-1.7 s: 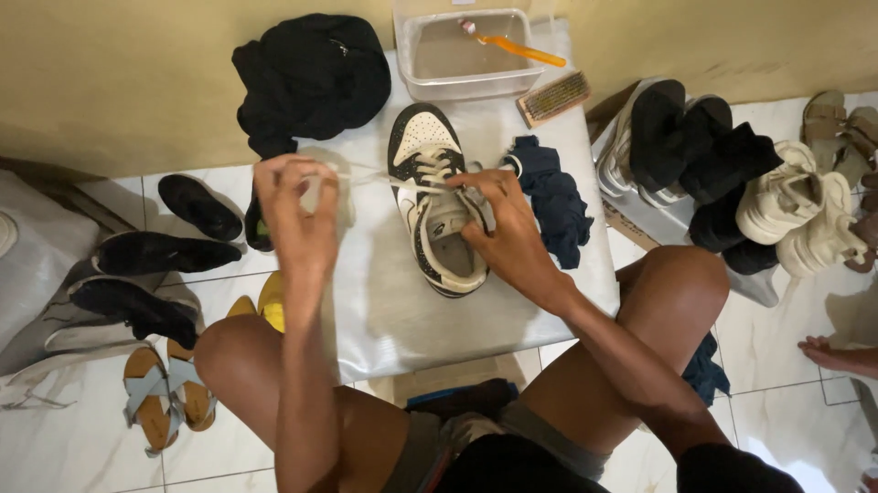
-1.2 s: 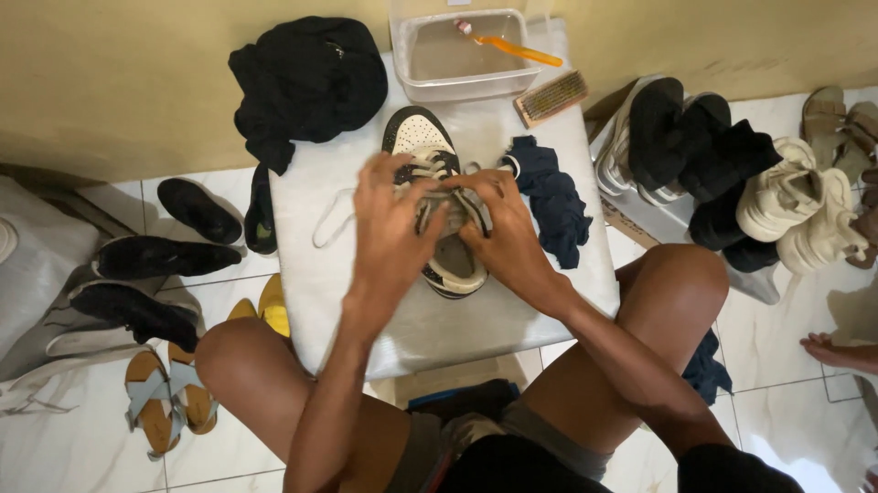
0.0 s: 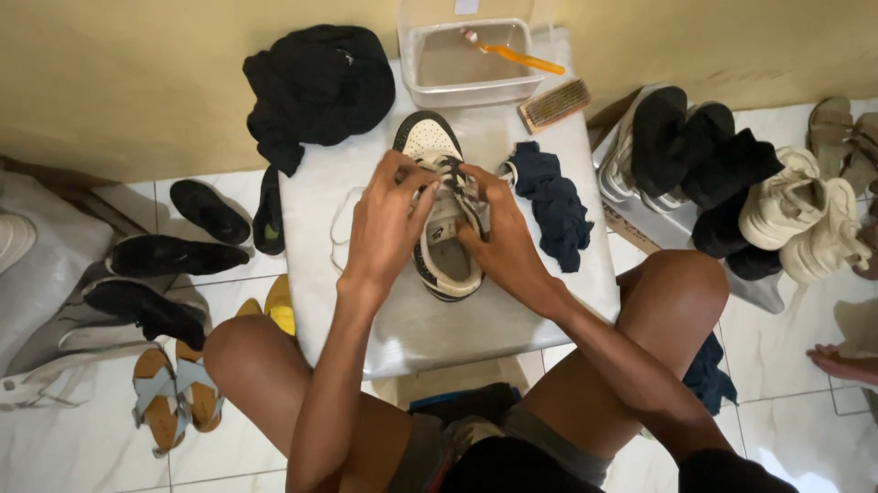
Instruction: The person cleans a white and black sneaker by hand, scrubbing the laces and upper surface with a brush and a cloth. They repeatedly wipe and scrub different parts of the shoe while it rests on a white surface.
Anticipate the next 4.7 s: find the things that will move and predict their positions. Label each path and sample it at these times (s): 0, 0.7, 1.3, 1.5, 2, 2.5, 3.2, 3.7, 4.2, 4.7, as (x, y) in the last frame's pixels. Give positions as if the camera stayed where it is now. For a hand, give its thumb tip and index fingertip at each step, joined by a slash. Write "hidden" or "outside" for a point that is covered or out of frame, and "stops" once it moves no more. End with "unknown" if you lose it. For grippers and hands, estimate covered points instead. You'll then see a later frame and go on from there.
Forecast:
white shoelace: (431, 173) (421, 181) (417, 174) (413, 178) (438, 172) (393, 180) (428, 170) (402, 174) (402, 178) (426, 174)
left hand: (434, 189)/(434, 188) (406, 186)/(417, 188) (385, 170)/(395, 162) (373, 162)/(387, 172) (445, 181)/(444, 189) (315, 165)/(310, 152) (411, 152)/(413, 154) (377, 163)/(379, 160) (359, 161)/(371, 174) (398, 167)/(407, 161)
right hand: (463, 225)/(463, 166) (464, 219)/(452, 177) (474, 219)/(456, 180) (471, 217)/(455, 180) (469, 219)/(454, 181) (472, 217)/(456, 180) (472, 216)/(456, 179) (469, 214)/(454, 177) (469, 217)/(455, 179) (469, 220)/(464, 165)

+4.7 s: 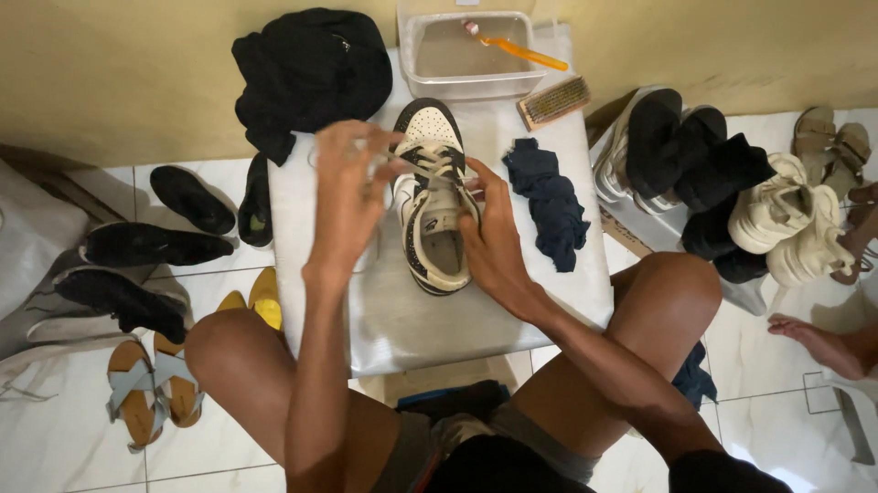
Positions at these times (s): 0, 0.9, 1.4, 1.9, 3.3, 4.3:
white shoelace: (425, 164) (431, 165) (420, 173) (444, 152) (453, 143) (435, 169)
left hand: (396, 155)/(406, 150) (424, 193)/(420, 159) (417, 213)/(410, 143) (416, 208)/(410, 143) (420, 207)/(409, 147) (421, 214)/(412, 154)
right hand: (467, 214)/(465, 157) (451, 200)/(445, 157) (439, 183)/(435, 172) (466, 149)/(468, 141) (508, 110)/(459, 135) (443, 184)/(444, 163)

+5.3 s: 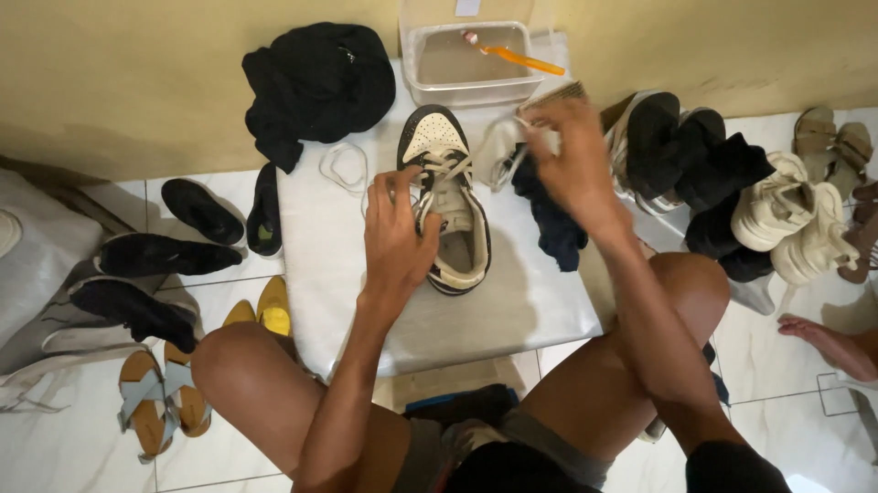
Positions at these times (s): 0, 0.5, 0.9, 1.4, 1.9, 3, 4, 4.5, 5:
white shoelace: (480, 155) (447, 165) (452, 161) (457, 173) (458, 178) (450, 172) (417, 162) (416, 176) (406, 173)
left hand: (428, 218)/(423, 167) (435, 206)/(424, 171) (432, 204)/(426, 173) (426, 205)/(418, 162) (425, 203)/(425, 179) (448, 169)/(444, 172) (387, 152)/(389, 149) (398, 172)/(403, 177) (367, 145)/(367, 120)
right hand: (528, 136)/(527, 121) (463, 155)/(461, 168) (491, 158)/(468, 165) (491, 164)/(479, 174) (487, 172)/(478, 189) (463, 181)/(460, 154) (460, 189)/(444, 159) stops

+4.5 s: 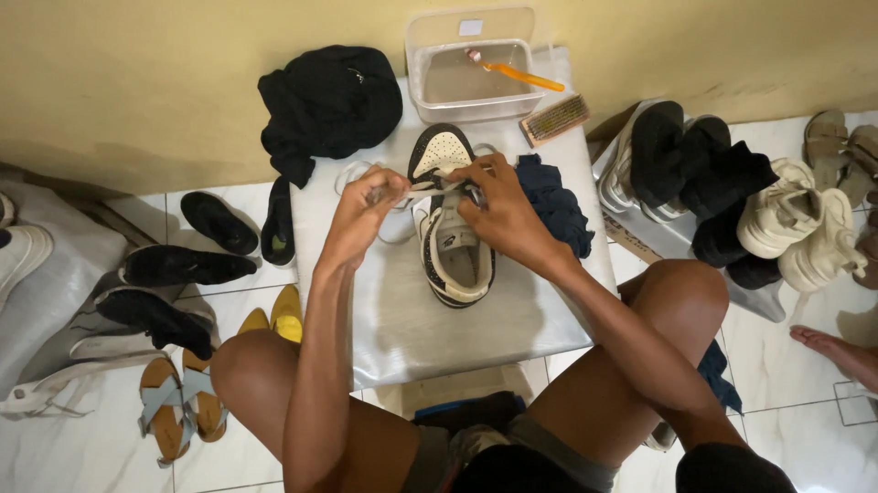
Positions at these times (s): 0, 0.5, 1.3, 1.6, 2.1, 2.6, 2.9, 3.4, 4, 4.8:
white shoelace: (423, 190) (412, 189) (438, 194) (436, 196) (392, 183) (352, 188) (357, 189) (386, 188) (356, 182) (418, 188)
left hand: (405, 187)/(410, 192) (375, 163)/(375, 140) (426, 194)/(433, 196) (437, 201)/(441, 194) (346, 163)/(351, 174) (441, 194)/(447, 185) (446, 194)/(443, 196) (330, 165)/(333, 175) (441, 195)/(445, 192) (408, 201)/(413, 206)

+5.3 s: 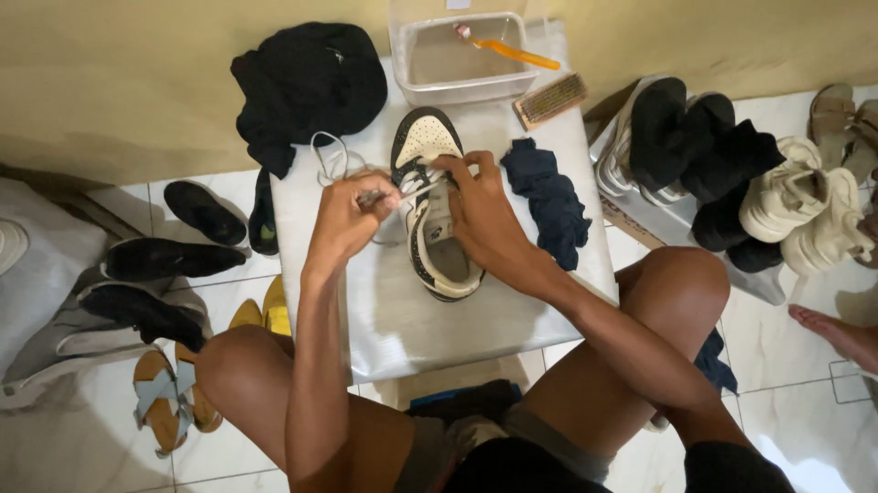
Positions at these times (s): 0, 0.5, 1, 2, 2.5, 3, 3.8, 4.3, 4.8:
white shoelace: (405, 189) (409, 189) (376, 190) (430, 167) (439, 167) (457, 162) (482, 133) (444, 165) (467, 163)
left hand: (401, 201)/(402, 203) (403, 207)/(406, 209) (356, 204)/(373, 208) (421, 216)/(411, 149) (419, 216)/(409, 146) (418, 219)/(408, 144) (421, 216)/(406, 139) (423, 214)/(406, 138) (427, 212)/(408, 139)
right hand: (456, 191)/(432, 162) (453, 188)/(433, 163) (460, 182)/(434, 167) (447, 168)/(441, 165) (446, 165)/(441, 159) (501, 136)/(488, 140) (535, 122)/(530, 113) (458, 165)/(458, 169) (499, 118)/(507, 103)

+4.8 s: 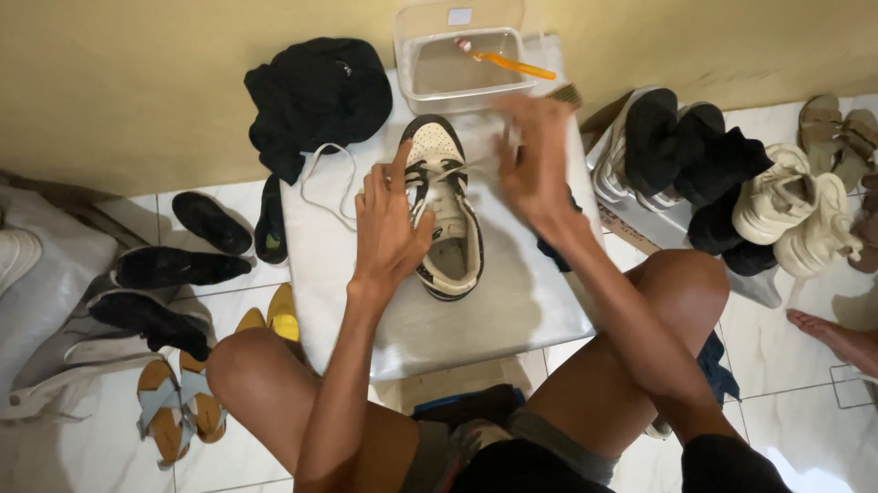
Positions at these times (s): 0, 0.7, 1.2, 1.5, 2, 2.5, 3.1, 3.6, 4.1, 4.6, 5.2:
white shoelace: (466, 164) (494, 133) (451, 169) (449, 175) (446, 178) (450, 164) (443, 171) (476, 169) (475, 169) (438, 175) (428, 173)
left hand: (429, 213)/(409, 143) (427, 212)/(409, 142) (430, 213)/(407, 143) (427, 215)/(408, 145) (429, 217)/(408, 147) (430, 215)/(409, 146) (426, 219)/(406, 145) (428, 218)/(426, 161) (436, 198)/(424, 165) (436, 170)/(431, 177) (410, 156)/(419, 171)
right hand: (495, 121)/(502, 107) (529, 121)/(530, 124) (453, 167)/(452, 174) (454, 166)/(456, 172) (464, 164)/(457, 174) (476, 162)/(462, 149) (454, 159)/(451, 173) (500, 173)/(494, 170) (490, 162)/(474, 146) (460, 213)/(436, 163) (461, 210)/(436, 166)

